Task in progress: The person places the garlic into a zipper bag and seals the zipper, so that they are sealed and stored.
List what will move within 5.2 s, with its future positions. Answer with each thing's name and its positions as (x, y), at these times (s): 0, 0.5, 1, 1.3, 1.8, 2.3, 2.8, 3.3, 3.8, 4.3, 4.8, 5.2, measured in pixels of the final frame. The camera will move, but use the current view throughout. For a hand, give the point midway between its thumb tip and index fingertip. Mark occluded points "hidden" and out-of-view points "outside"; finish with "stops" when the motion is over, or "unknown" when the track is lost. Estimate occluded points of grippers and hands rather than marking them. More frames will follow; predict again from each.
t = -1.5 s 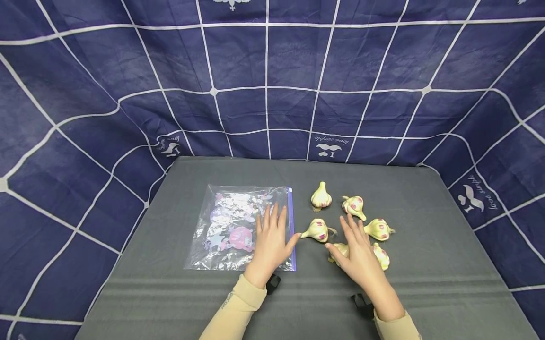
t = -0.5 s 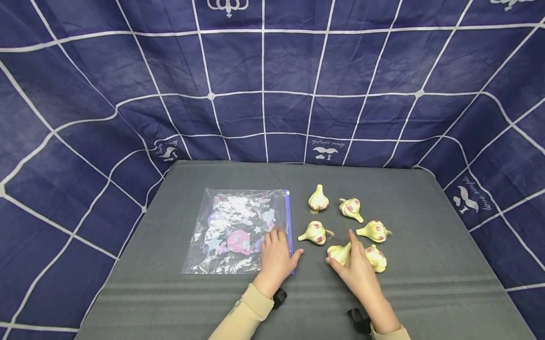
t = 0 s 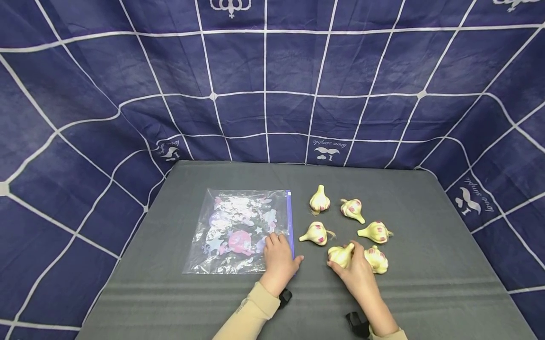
garlic bulb: (340, 256) (339, 255) (338, 255) (336, 252) (325, 239) (305, 225) (286, 214) (281, 216) (282, 219) (277, 224) (271, 222) (262, 219)
left hand: (290, 252) (287, 249) (282, 247) (279, 248) (273, 244) (275, 239) (277, 243) (275, 243) (272, 240) stops
right hand: (342, 256) (341, 259) (337, 260) (334, 258) (319, 243) (302, 230) (283, 217) (280, 218) (280, 220) (273, 224) (263, 224) (263, 230)

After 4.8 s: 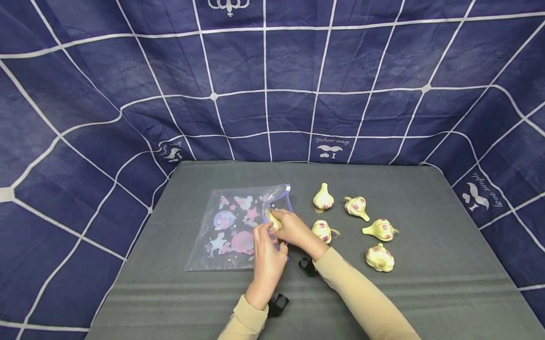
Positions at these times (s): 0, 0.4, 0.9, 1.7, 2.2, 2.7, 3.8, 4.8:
right hand: (267, 223) (266, 230) (265, 225) (297, 221) (332, 224) (331, 230) (319, 232) (318, 221)

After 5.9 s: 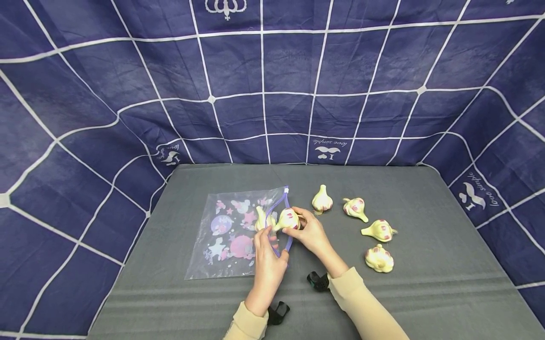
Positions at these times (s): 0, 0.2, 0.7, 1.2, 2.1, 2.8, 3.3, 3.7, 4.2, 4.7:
garlic bulb: (289, 219) (286, 222) (280, 224) (274, 226) (262, 227) stops
right hand: (286, 221) (282, 224) (278, 228) (271, 228) (268, 230) (287, 230) (313, 233) (352, 244) (385, 249) (393, 251)

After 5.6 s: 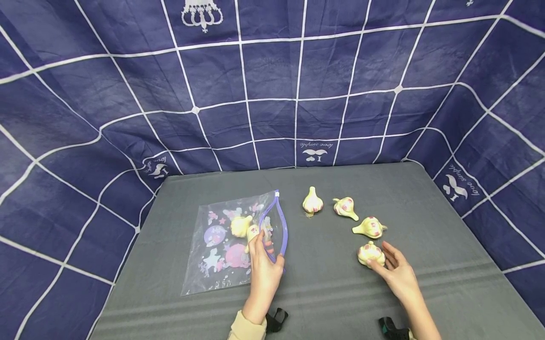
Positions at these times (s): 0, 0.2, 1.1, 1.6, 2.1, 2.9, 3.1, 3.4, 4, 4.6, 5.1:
garlic bulb: (371, 255) (371, 255) (371, 256) (369, 254) (355, 242) (303, 223) (295, 221) (287, 221) (277, 229) (273, 231) (268, 232)
right hand: (377, 254) (376, 254) (371, 256) (370, 255) (357, 244) (303, 225) (293, 224) (286, 223) (274, 231) (269, 235) (263, 236)

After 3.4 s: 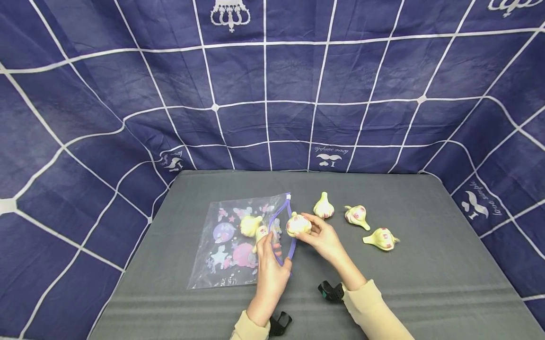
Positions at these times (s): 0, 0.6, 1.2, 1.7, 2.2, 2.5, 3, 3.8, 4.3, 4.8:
garlic bulb: (298, 225) (288, 231) (283, 233) (278, 234) (265, 234) stops
right hand: (296, 227) (284, 233) (279, 236) (273, 238) (271, 244) (269, 246) (275, 235) (306, 235) (344, 234) (377, 240)

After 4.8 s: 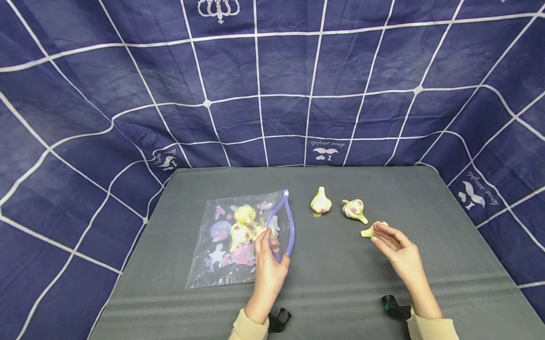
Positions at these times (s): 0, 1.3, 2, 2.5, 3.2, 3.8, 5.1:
garlic bulb: (378, 229) (378, 229) (380, 231) (379, 230) (367, 221) (331, 217) (289, 224)
right hand: (375, 235) (386, 228) (381, 230) (380, 229) (367, 219) (330, 216) (283, 224)

